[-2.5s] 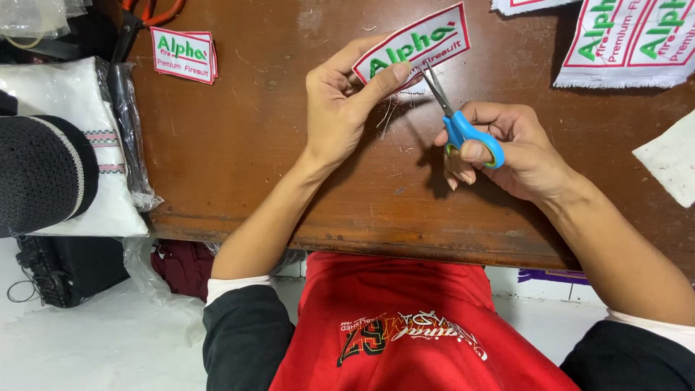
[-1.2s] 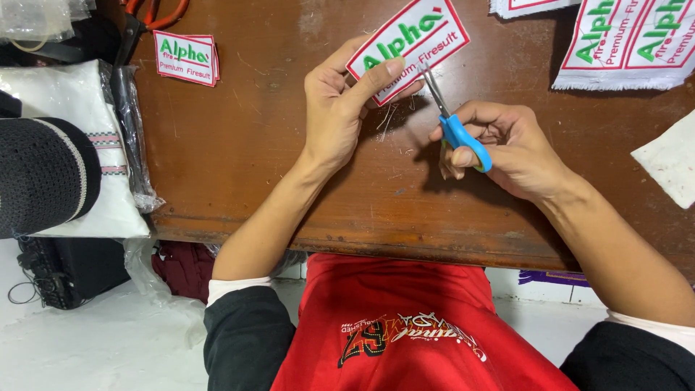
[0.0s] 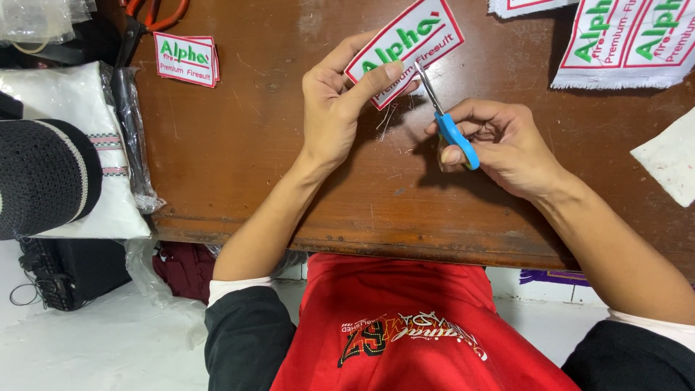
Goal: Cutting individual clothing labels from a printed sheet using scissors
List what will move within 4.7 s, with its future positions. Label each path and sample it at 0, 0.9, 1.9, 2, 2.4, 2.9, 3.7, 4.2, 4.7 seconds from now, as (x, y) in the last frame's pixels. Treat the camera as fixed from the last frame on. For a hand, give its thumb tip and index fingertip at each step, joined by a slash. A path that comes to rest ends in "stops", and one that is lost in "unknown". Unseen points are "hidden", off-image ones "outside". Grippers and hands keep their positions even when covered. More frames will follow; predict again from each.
white Alpha label with red border: (404, 51) (409, 48) (406, 49) (406, 49) (405, 49) (444, 79) (447, 93) (445, 99) (442, 100)
small blue-handled scissors: (443, 118) (444, 119) (447, 117) (446, 118) (438, 133) (514, 63) (499, 73) stops
left hand: (399, 69)/(397, 44) (399, 68)/(409, 52) (397, 69)/(401, 55) (397, 69)/(401, 54) (396, 67)/(398, 52) (433, 99)/(435, 76) (451, 109)/(450, 100) (452, 110)/(457, 95) (449, 114)/(454, 106)
right hand: (443, 158)/(434, 132) (443, 154)/(434, 134) (447, 154)/(437, 135) (445, 154)/(436, 135) (440, 174)/(432, 151) (466, 100)/(501, 76) (460, 104)/(498, 81) stops

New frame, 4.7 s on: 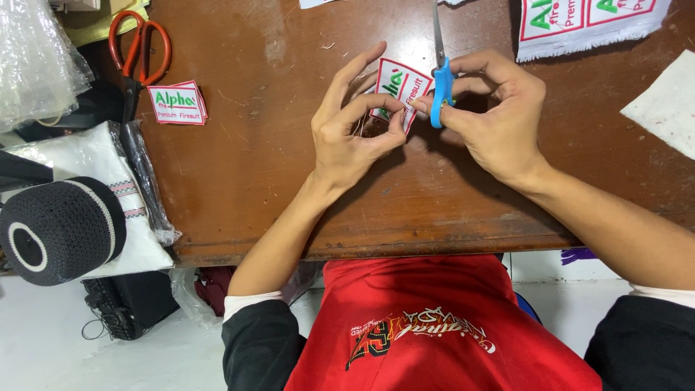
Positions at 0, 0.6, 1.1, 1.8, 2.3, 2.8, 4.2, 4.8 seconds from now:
white Alpha label with red border: (394, 100) (362, 79) (342, 71) (348, 73) (343, 71) (394, 95) (375, 102) (362, 111)
small blue-handled scissors: (442, 66) (420, 109) (404, 123) (402, 120) (401, 124) (444, 62) (438, 67) (434, 80)
left hand: (404, 112)/(403, 104) (371, 92)/(366, 83) (354, 84)/(346, 76) (353, 87)/(348, 78) (351, 86)/(347, 77) (393, 109)/(392, 101) (359, 87)/(362, 72) (358, 88)/(361, 78)
right hand: (416, 103)/(445, 71) (420, 161)/(416, 130) (409, 162)/(409, 150) (406, 155)/(403, 147) (407, 162)/(406, 149) (416, 102)/(445, 72) (420, 107)/(441, 69) (451, 91)/(443, 65)

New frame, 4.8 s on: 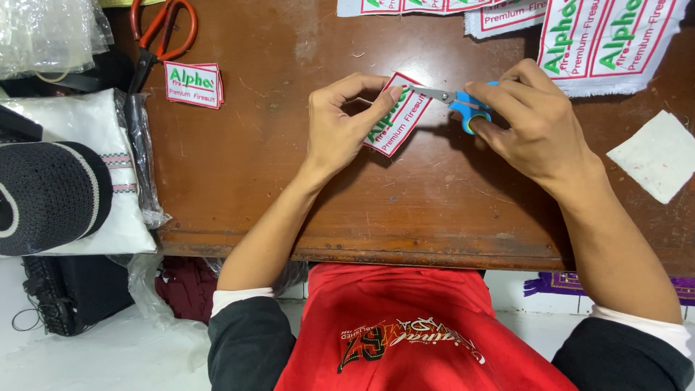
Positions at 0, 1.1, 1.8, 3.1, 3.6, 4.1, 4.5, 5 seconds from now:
white Alpha label with red border: (396, 115) (394, 114) (425, 116) (442, 92) (440, 91) (416, 59) (417, 63) (419, 66)
small blue-handled scissors: (458, 100) (461, 98) (473, 76) (508, 57) (507, 56) (460, 108) (434, 131) (434, 129)
left hand: (397, 93)/(399, 85) (396, 92)/(398, 90) (416, 104)/(422, 92) (415, 110)/(416, 88) (412, 106)/(413, 85) (391, 88)/(389, 70) (392, 94)/(387, 72) (393, 97)/(389, 71)
right hand: (470, 113)/(470, 87) (466, 111)/(473, 84) (444, 113)/(470, 93) (467, 88)/(496, 73) (465, 89)/(494, 76) (449, 151)/(453, 120) (433, 165)/(428, 151) (434, 165)/(427, 150)

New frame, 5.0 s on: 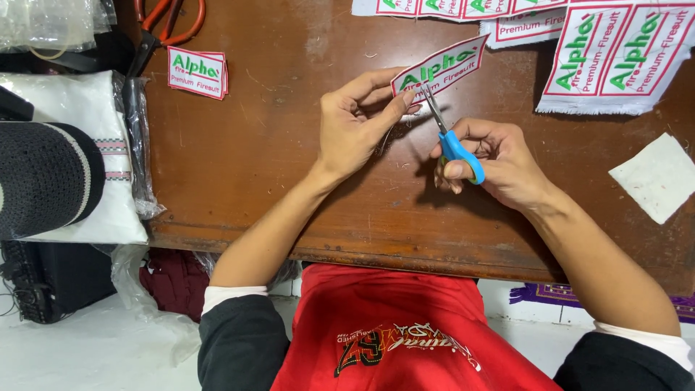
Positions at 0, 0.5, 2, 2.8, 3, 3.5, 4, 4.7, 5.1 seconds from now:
white Alpha label with red border: (440, 71) (440, 70) (431, 68) (433, 76) (432, 74) (430, 60) (435, 54) (435, 57) (453, 73)
small blue-handled scissors: (447, 136) (449, 135) (438, 135) (439, 135) (439, 134) (434, 131) (439, 132) (436, 139) (513, 84)
left hand: (410, 100)/(408, 74) (413, 98)/(410, 73) (404, 87)/(402, 96) (407, 90)/(409, 88) (408, 89)/(408, 89) (415, 87)/(416, 86) (419, 85)/(420, 80) (414, 88)/(415, 78) (425, 107)/(430, 97)
right hand: (445, 172)/(438, 156) (446, 171)/(439, 155) (434, 171)/(428, 153) (436, 171)/(432, 154) (434, 172)/(429, 152) (422, 168)/(423, 140) (431, 169)/(430, 143) (429, 179)/(432, 155) (470, 115)/(503, 97)

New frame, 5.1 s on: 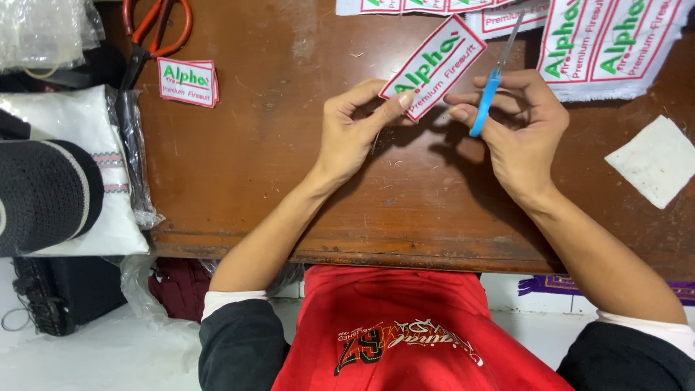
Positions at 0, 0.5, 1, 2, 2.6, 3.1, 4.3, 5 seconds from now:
white Alpha label with red border: (432, 67) (442, 99) (404, 74) (402, 77) (403, 78) (402, 77) (351, 38) (359, 35)
small blue-handled scissors: (495, 75) (472, 80) (444, 110) (448, 109) (449, 108) (450, 107) (491, 96) (472, 86)
left hand: (407, 103)/(411, 94) (426, 122)/(436, 105) (400, 102)/(402, 69) (392, 105)/(401, 70) (391, 105)/(402, 72) (391, 105)/(402, 71) (334, 65)/(351, 38) (342, 54)/(336, 19)
right hand: (454, 109)/(486, 89) (452, 114)/(484, 89) (453, 133)/(462, 99) (464, 127)/(462, 101) (464, 121)/(462, 97) (466, 117)/(462, 97) (522, 87)/(504, 72) (476, 109)/(486, 91)

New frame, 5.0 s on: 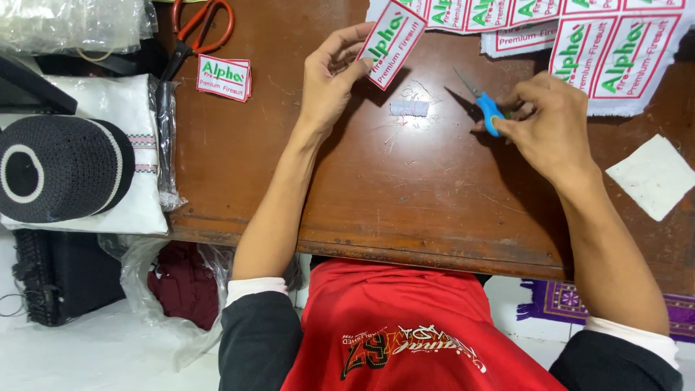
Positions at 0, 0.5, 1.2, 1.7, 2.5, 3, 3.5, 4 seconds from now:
white Alpha label with red border: (391, 45) (385, 62) (394, 63) (373, 41) (223, 53) (221, 57) (231, 66) (231, 77)
small blue-handled scissors: (484, 102) (470, 109) (479, 108) stops
left hand: (375, 59)/(372, 29) (364, 71)/(375, 38) (374, 74)/(381, 42) (354, 60)/(355, 24) (200, 42)/(197, 32) (231, 80)/(230, 19) (238, 104)/(240, 48) (423, 89)/(447, 109)
right hand: (489, 119)/(500, 103) (462, 124)/(470, 114) (588, 329)/(510, 358) (496, 8)/(485, 40) (407, 89)/(427, 96) (418, 81)/(434, 89) (410, 55)/(429, 70) (499, 50)/(514, 85)

